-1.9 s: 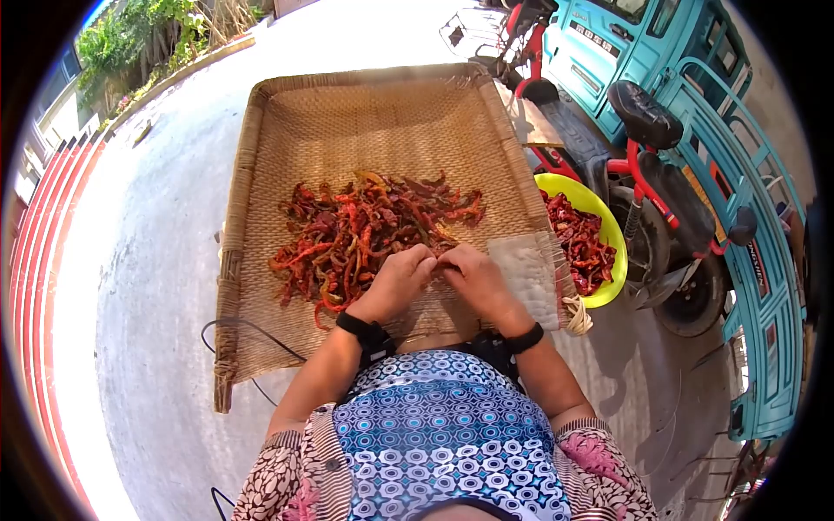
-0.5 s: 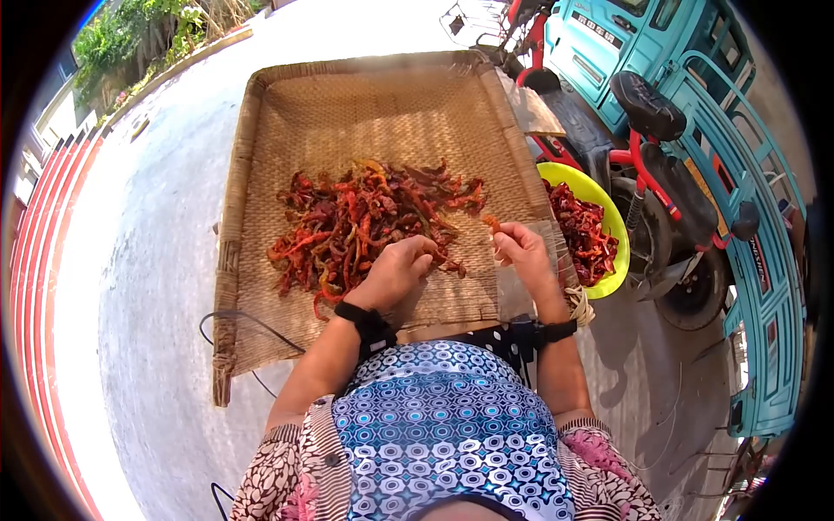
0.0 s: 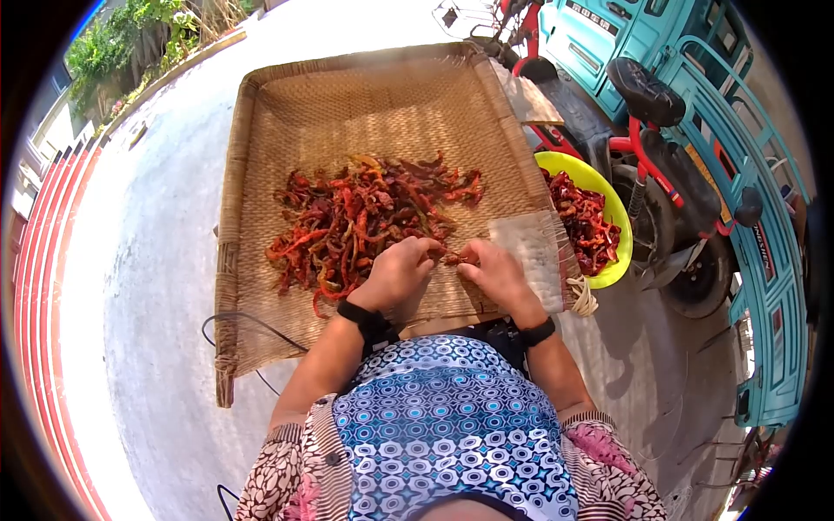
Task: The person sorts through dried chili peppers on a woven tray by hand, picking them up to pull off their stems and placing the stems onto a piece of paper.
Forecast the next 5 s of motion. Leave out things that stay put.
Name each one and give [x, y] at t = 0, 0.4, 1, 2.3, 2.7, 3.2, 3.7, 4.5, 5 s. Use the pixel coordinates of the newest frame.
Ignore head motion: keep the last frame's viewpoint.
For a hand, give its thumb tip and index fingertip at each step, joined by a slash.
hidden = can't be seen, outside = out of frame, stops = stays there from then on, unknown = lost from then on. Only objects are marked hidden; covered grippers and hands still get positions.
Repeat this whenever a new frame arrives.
dark red dried chili: [451, 258] [501, 236] hidden hidden hidden hidden hidden hidden hidden
short dark red dried chili: hidden hidden [446, 257] [452, 255] [500, 228] hidden hidden hidden hidden
red dried chili: hidden hidden hidden hidden [440, 232] [438, 235] [441, 256] hidden hidden
red-orange dried chili: hidden hidden hidden hidden hidden hidden hidden [440, 214] [436, 232]
left hand: [432, 261]/[436, 243] [429, 264]/[437, 238] [430, 243]/[427, 236] [442, 281]/[448, 272] [437, 272]/[436, 270] [431, 259]/[428, 234] [435, 265]/[439, 255] [430, 258]/[429, 251] [431, 247]/[422, 246]
right hand: [465, 263]/[467, 256] [508, 236]/[506, 236] [468, 247]/[465, 238] [451, 264]/[453, 252] [507, 229]/[509, 229] [443, 238]/[446, 229] [446, 263]/[443, 261] [450, 217]/[455, 211] [455, 238]/[458, 232]

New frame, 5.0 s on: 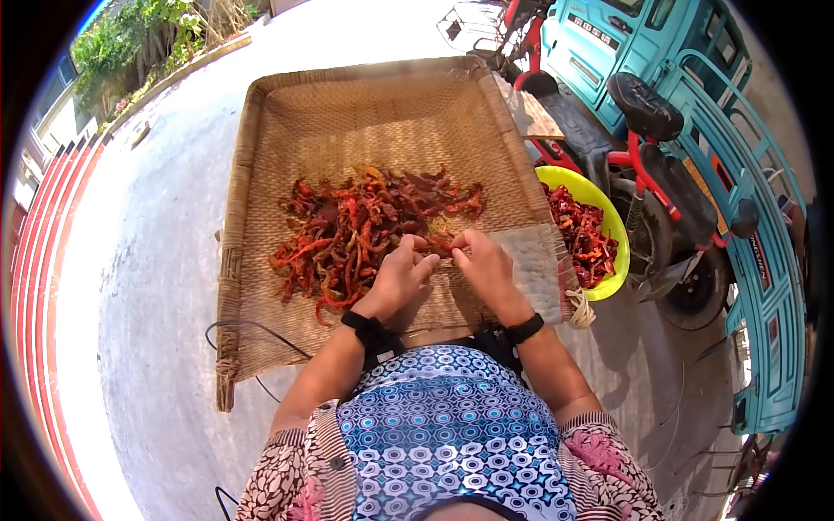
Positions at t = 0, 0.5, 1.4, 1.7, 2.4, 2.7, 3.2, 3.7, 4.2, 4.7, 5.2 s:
curved brownish dried chili: hidden hidden hidden hidden hidden hidden hidden [450, 282] [501, 227] hidden hidden
left hand: [433, 258]/[425, 257] [418, 242]/[422, 255] [425, 261]/[428, 260] [425, 263]/[427, 260] [429, 248]/[430, 252] [424, 243]/[425, 251] [427, 254]/[427, 255] [439, 287]/[435, 279] [436, 276]/[435, 261] stops
right hand: [458, 250]/[460, 245] [448, 265]/[451, 259] [476, 211]/[477, 183] [456, 196]/[442, 171] [445, 241]/[445, 230] [442, 247]/[441, 234] [502, 218]/[499, 211] [463, 286]/[466, 277] [518, 237]/[515, 237] [522, 237]/[522, 233] [510, 245]/[513, 245]

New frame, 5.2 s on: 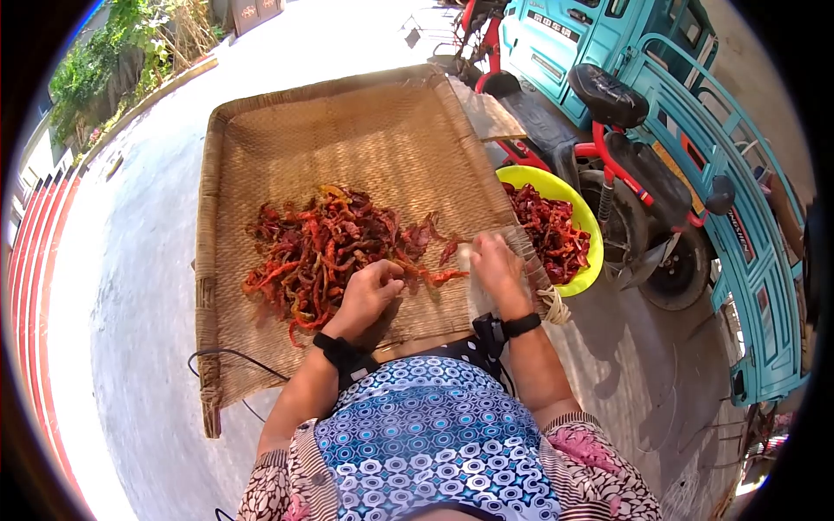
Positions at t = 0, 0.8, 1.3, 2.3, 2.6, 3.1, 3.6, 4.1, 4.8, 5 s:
reddish-brown dried chili: hidden hidden hidden [442, 248] [417, 279] hidden hidden hidden hidden hidden
bright red-orange dried chili: [447, 276] [447, 276] [447, 276] [447, 276] [447, 276] [447, 276] [415, 285] hidden hidden hidden
left hand: [402, 283]/[399, 272] [403, 284]/[400, 275] [403, 275]/[405, 280] [407, 277]/[406, 275] [407, 279]/[410, 276] [409, 281]/[412, 274] [410, 281]/[412, 279] [380, 252]/[389, 249] [391, 248]/[385, 237] [392, 242]/[386, 234]
right hand: [476, 250]/[479, 250] [468, 241]/[474, 236] [423, 281]/[424, 276] [453, 253]/[458, 247] [425, 288]/[427, 285] [456, 271]/[459, 261] [423, 290]/[422, 285] [541, 214]/[524, 213] [436, 229]/[446, 226] [436, 228]/[446, 227]

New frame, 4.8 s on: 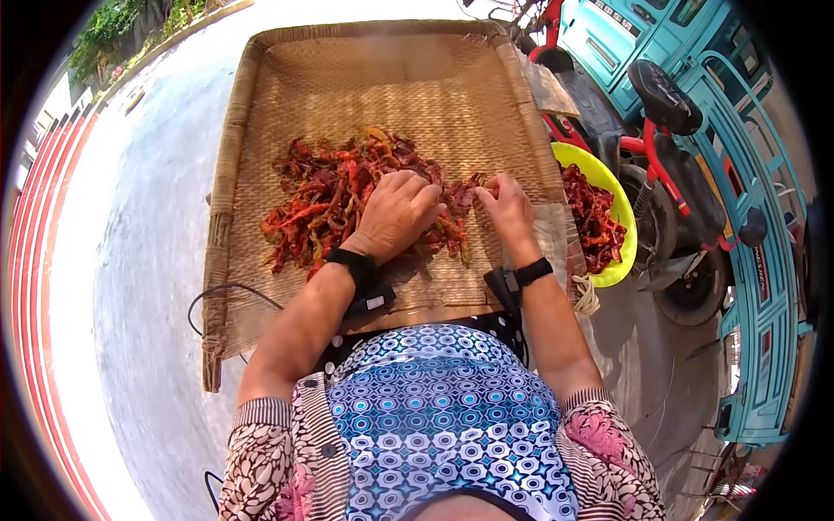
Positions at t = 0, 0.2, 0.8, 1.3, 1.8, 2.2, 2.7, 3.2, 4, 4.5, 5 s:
thin dark dried chili: [478, 182] [477, 186] [434, 225] [599, 171] hidden hidden hidden hidden hidden hidden hidden
slender dark red dried chili: hidden hidden hidden hidden hidden hidden [460, 198] [471, 203] [526, 180] hidden hidden
small red dried chili: hidden hidden hidden hidden hidden hidden hidden hidden [466, 226] [450, 233] [593, 173]
left hand: [438, 204]/[434, 191] [442, 197]/[437, 188] [426, 205]/[429, 209] [441, 230]/[444, 228] [439, 231]/[446, 221] [442, 235]/[453, 202] [443, 250]/[457, 226] [444, 234]/[449, 223] [443, 225]/[442, 226] [443, 228]/[442, 230] [440, 231]/[446, 208]
right hand: [482, 192]/[492, 190] [481, 190]/[491, 191] [445, 235]/[444, 229] [574, 179]/[566, 176] [471, 206]/[480, 210] [470, 230]/[474, 226] [493, 197]/[493, 187] [479, 209]/[477, 199] [536, 188]/[529, 186] [458, 237]/[455, 243] [564, 197]/[555, 196]

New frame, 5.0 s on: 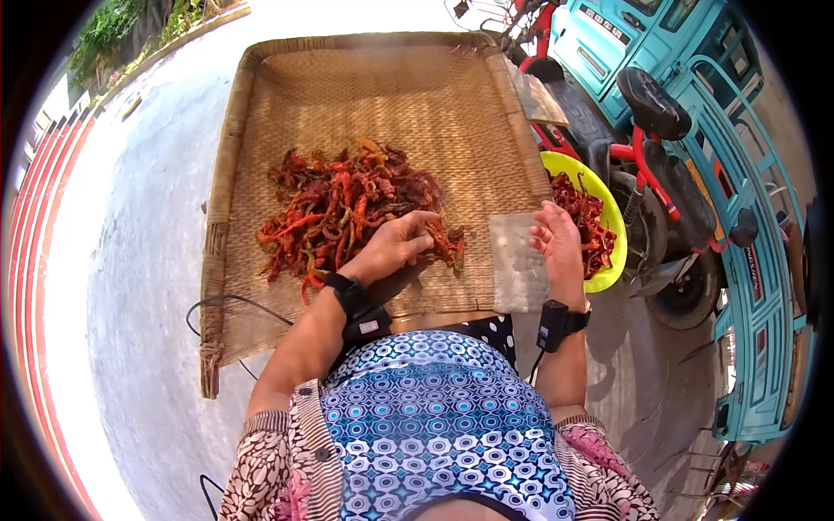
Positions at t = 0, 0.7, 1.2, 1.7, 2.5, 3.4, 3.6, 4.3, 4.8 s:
wrinkled orange-red dried chili: hidden hidden hidden hidden [443, 239] [441, 233] [441, 230] [482, 218] hidden
left hand: [431, 240]/[437, 218] [434, 236]/[437, 234] [430, 240]/[434, 234] [433, 242]/[442, 228] [426, 239]/[426, 231] [426, 237]/[429, 220] [427, 237]/[430, 217] [434, 242]/[436, 233] [428, 238]/[426, 226]
right hand: [552, 205]/[544, 204] [457, 235]/[454, 241] [473, 255]/[480, 253] [467, 247]/[471, 245] [456, 260]/[463, 254] [453, 238]/[461, 230] [457, 235]/[457, 233] [507, 223]/[504, 222] [454, 249]/[460, 243]

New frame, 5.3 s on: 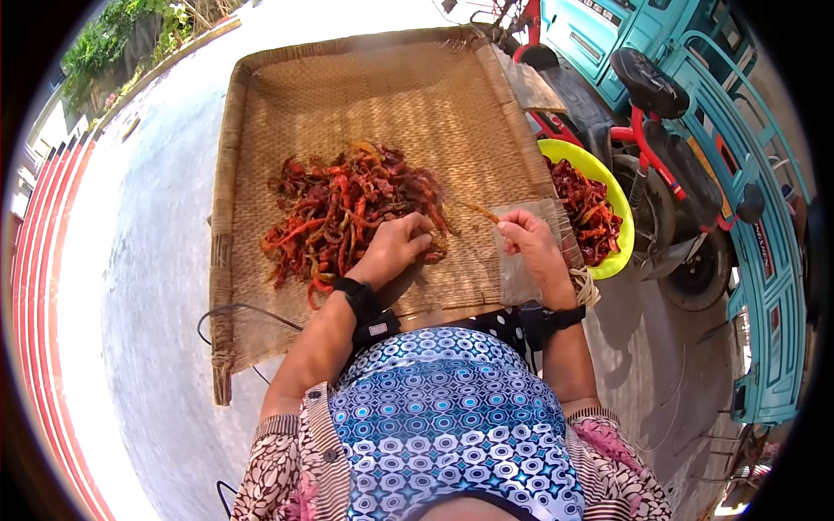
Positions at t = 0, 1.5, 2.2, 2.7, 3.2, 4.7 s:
left hand: [430, 239]/[428, 234] [423, 227]/[429, 219] [428, 233]/[430, 216] [430, 241]/[425, 238] [429, 234]/[430, 225] [428, 222]/[431, 221]
right hand: [503, 223]/[501, 224] [465, 227]/[464, 224] [460, 240]/[463, 242] [470, 234]/[468, 226] [490, 220]/[484, 221] [486, 235]/[486, 234]

